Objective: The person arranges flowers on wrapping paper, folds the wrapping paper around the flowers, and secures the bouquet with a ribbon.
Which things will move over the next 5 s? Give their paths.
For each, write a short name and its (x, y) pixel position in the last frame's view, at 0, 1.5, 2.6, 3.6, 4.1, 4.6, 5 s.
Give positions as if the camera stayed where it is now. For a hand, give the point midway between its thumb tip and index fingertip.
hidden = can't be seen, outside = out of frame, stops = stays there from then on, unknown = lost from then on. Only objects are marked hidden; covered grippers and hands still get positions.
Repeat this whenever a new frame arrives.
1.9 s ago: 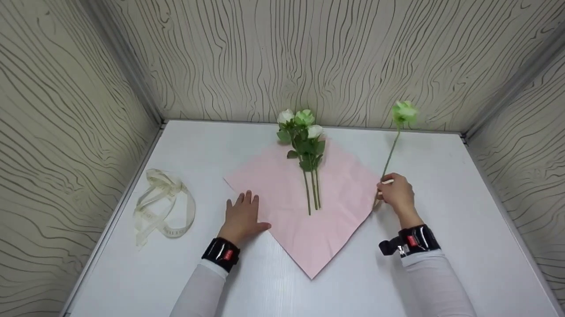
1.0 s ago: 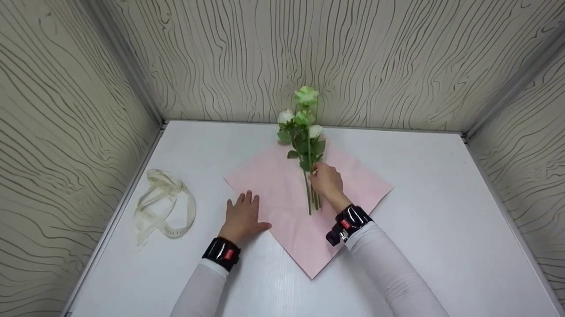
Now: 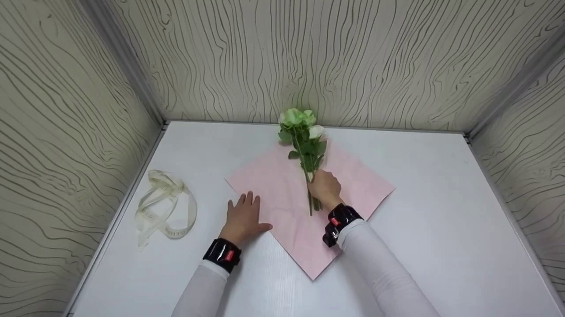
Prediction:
pink and purple wrapping paper: (306, 199) (306, 199) (306, 199) (309, 197) (310, 188) (310, 185) (310, 183)
right hand: (319, 193) (355, 230) (357, 235) (359, 229) (359, 220) (357, 210) (357, 209)

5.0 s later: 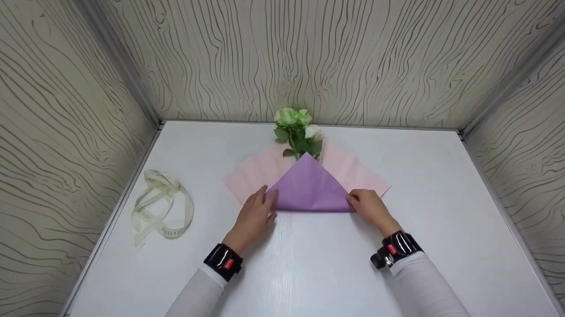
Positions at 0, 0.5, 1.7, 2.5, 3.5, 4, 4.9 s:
left hand: (282, 210) (276, 210) (292, 229) stops
right hand: (353, 207) (355, 208) (353, 204) (315, 224) (357, 230) unknown

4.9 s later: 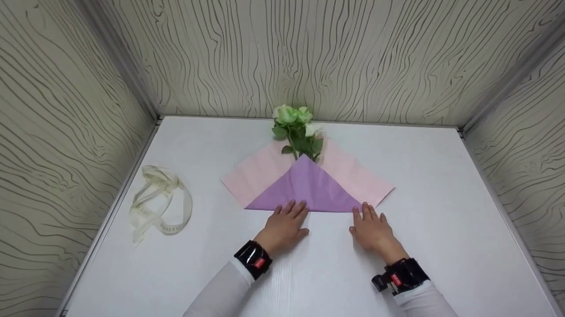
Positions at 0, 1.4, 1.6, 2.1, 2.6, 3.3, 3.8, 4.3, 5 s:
left hand: (314, 226) (274, 226) (274, 227) (273, 227) (266, 227) (249, 197) (250, 200) (258, 193) (254, 194)

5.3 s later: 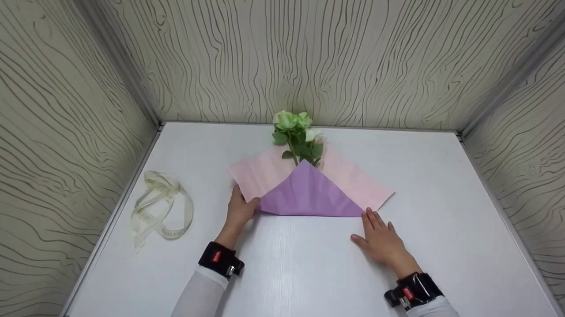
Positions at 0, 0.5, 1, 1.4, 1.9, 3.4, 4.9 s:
light green flower on a long stem: (287, 122) (287, 122) (287, 122) (287, 122) (287, 122) (285, 129) (286, 134)
pink and purple wrapping paper: (308, 186) (315, 185) (318, 185) (320, 185) (321, 184) (324, 193) (326, 199)
left hand: (259, 198) (287, 199) (293, 203) (297, 203) (304, 205) (308, 240) (297, 249)

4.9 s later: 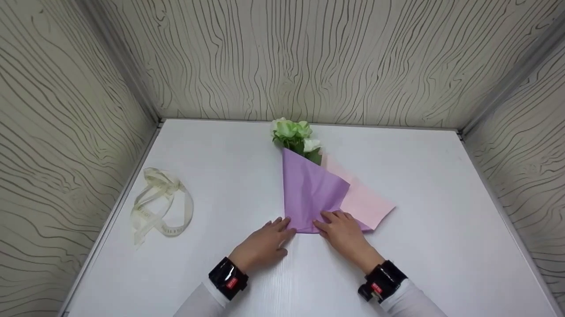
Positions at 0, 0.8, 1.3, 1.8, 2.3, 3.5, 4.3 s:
left hand: (297, 247) (302, 227) (303, 231) (296, 196) (292, 191) unknown
right hand: (323, 234) (317, 222) stops

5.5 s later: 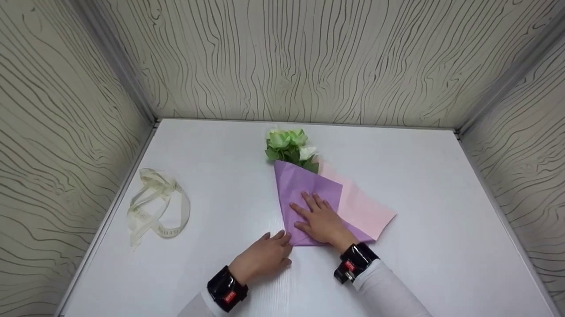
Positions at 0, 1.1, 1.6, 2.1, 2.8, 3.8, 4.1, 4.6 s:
left hand: (298, 261) (292, 215) (290, 202) (289, 198) (288, 200) (293, 233) unknown

